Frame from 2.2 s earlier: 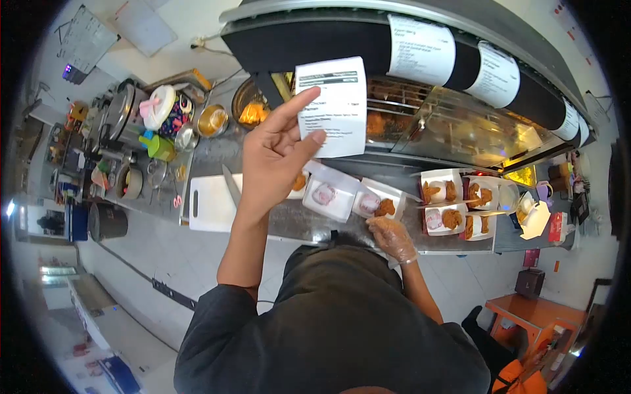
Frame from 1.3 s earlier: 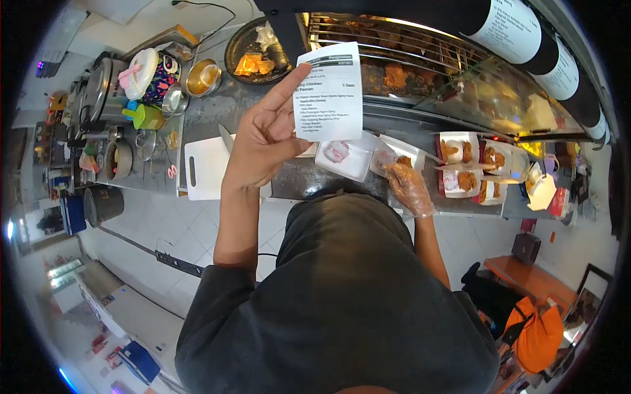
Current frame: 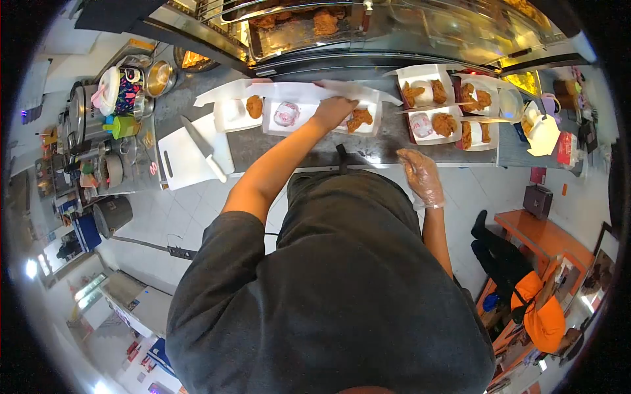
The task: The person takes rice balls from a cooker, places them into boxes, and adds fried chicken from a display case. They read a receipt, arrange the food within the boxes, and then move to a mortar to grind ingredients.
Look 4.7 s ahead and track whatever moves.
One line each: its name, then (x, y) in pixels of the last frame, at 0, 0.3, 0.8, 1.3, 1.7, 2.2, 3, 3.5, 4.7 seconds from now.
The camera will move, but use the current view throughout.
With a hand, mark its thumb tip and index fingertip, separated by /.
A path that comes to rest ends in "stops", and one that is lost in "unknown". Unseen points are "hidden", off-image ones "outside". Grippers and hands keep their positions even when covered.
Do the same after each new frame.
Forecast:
white paper receipt: hidden hidden hidden (455, 51) (286, 101) (208, 117) (183, 106) (185, 102) (209, 93)
left hand: (346, 110)/(360, 99) (356, 123)/(364, 106) unknown
right hand: (405, 162)/(401, 152) (399, 153)/(396, 145) (372, 134)/(367, 122) (373, 150)/(371, 140) (350, 153)/(345, 144) (306, 144)/(299, 135) (274, 143)/(267, 132) (276, 138)/(271, 128) (296, 149)/(293, 139)

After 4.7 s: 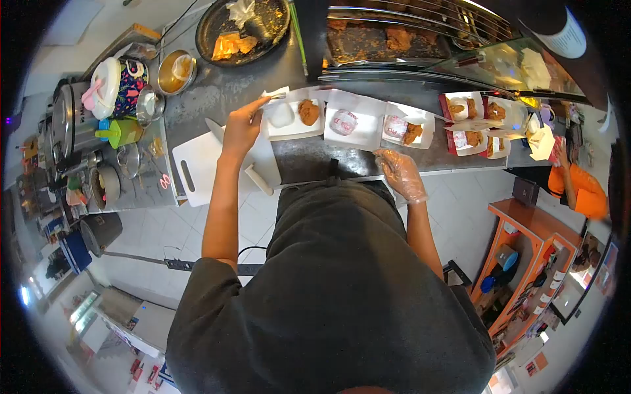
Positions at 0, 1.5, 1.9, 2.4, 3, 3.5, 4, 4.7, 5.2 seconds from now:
fried chicken piece: hidden hidden hidden hidden hidden (383, 30) (181, 67) (183, 23) (183, 23)
black stone pestle: (263, 30) (263, 30) (263, 30) (263, 30) (263, 30) (263, 30) (263, 30) (256, 26) (210, 5)
left hand: (262, 115)/(268, 93) (319, 139)/(315, 122) (315, 188)/(312, 175) (294, 183)/(294, 171) (276, 201)/(275, 190) (250, 205)/(252, 195) (187, 189)/(192, 183) (172, 173)/(176, 167) (165, 167)/(169, 162)
right hand: (382, 164)/(377, 154) (434, 100)/(430, 89) (375, 28)/(378, 17) (364, 26)/(360, 2) (352, 13)/outside (409, 42)/(420, 45) (221, 57)/(231, 50) (252, 31)/(263, 10) (205, 19)/outside

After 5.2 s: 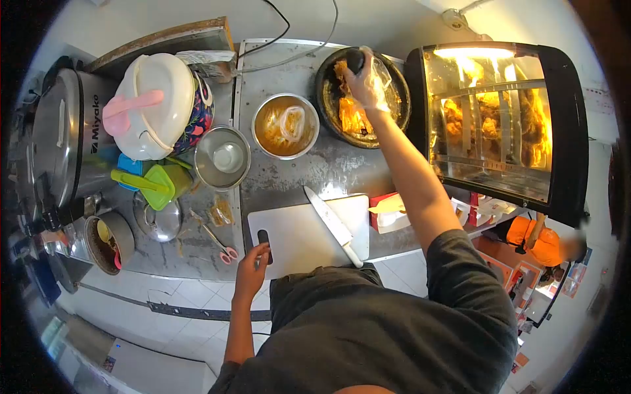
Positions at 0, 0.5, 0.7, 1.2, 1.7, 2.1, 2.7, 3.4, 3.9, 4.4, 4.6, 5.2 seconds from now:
fried chicken piece: (341, 71) (341, 71) (341, 71) (341, 71) (355, 68) (362, 66) (452, 203) (443, 213) (435, 211) stops
black stone pestle: (355, 61) (347, 73) (348, 73) (393, 88) (397, 97) (400, 104) (403, 113) (403, 113) (403, 113) hidden hidden hidden
left hand: (268, 254)/(267, 244) (269, 263)/(267, 253) (267, 265)/(265, 254) (258, 275)/(256, 265) (269, 286)/(268, 275) (276, 301)/(274, 290) (357, 286)/(355, 276) (417, 274)/(415, 264) (426, 254)/(427, 244) (527, 238)/(532, 229) (573, 226)/(580, 221) (426, 207)/(429, 198)
right hand: (343, 74)/(359, 52) (341, 77)/(354, 55) (345, 80)/(355, 58) (376, 93)/(404, 82) (343, 82)/(344, 60) (375, 86)/(379, 75) (456, 196)/(442, 183) (444, 216)/(448, 207) (438, 219)/(437, 214) (476, 235)/(475, 229) (481, 236)/(480, 232) (481, 239)/(478, 233)

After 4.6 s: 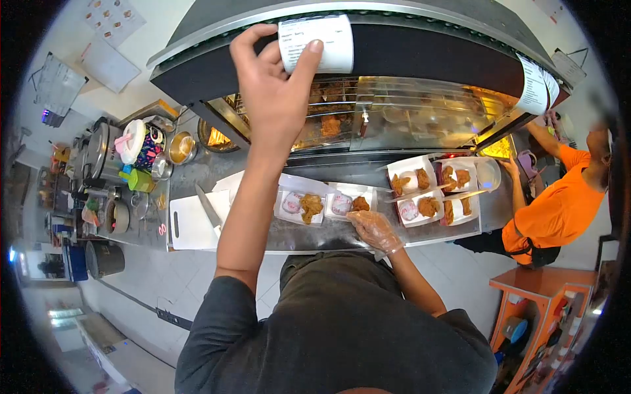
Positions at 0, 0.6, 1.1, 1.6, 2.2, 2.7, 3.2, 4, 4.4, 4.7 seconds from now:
white paper receipt: (532, 87) (532, 87) (532, 87) (532, 87) (532, 87) (532, 87) (532, 87) (438, 53) (329, 45) (329, 45)
white takeaway box with wrapped rice and chicken: (351, 202) (351, 202) (351, 202) (356, 197) (366, 174) stops
white takeaway box with wrapped rice: (301, 203) (306, 202) (302, 204) (303, 205) (319, 180) (318, 177) (323, 178) stops
red and white takeaway box with rice and chicken: (227, 192) (227, 192) (227, 192) (227, 192) (227, 192) (272, 187) (273, 179) stops
left hand: (314, 56)/(275, 35) (292, 198)/(301, 190) (299, 203)/(298, 193) (277, 217)/(278, 219) (258, 208)/(254, 203) (249, 190)/(249, 187) (270, 176)/(272, 171) (422, 72)/(447, 26) (481, 84)/(509, 52) (537, 99)/(556, 83)
right hand: (356, 223)/(349, 214) (379, 234)/(375, 226) (368, 223)/(363, 224) (364, 201)/(364, 209) (334, 195)/(329, 200) (332, 193)/(326, 195) (368, 226)/(365, 224) (451, 223)/(445, 213) (462, 221)/(457, 209) (468, 229)/(465, 216)

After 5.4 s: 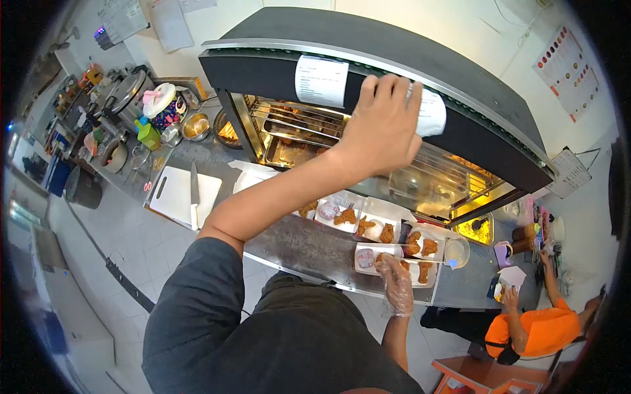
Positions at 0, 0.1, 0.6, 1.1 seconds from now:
left hand: (407, 131)/(416, 92) (393, 131)/(408, 89) (277, 88)/(296, 60) (256, 329)/(258, 316)
right hand: (382, 267)/(382, 259) (367, 266)/(368, 259) (296, 272)/(304, 263) (293, 298)/(302, 288)

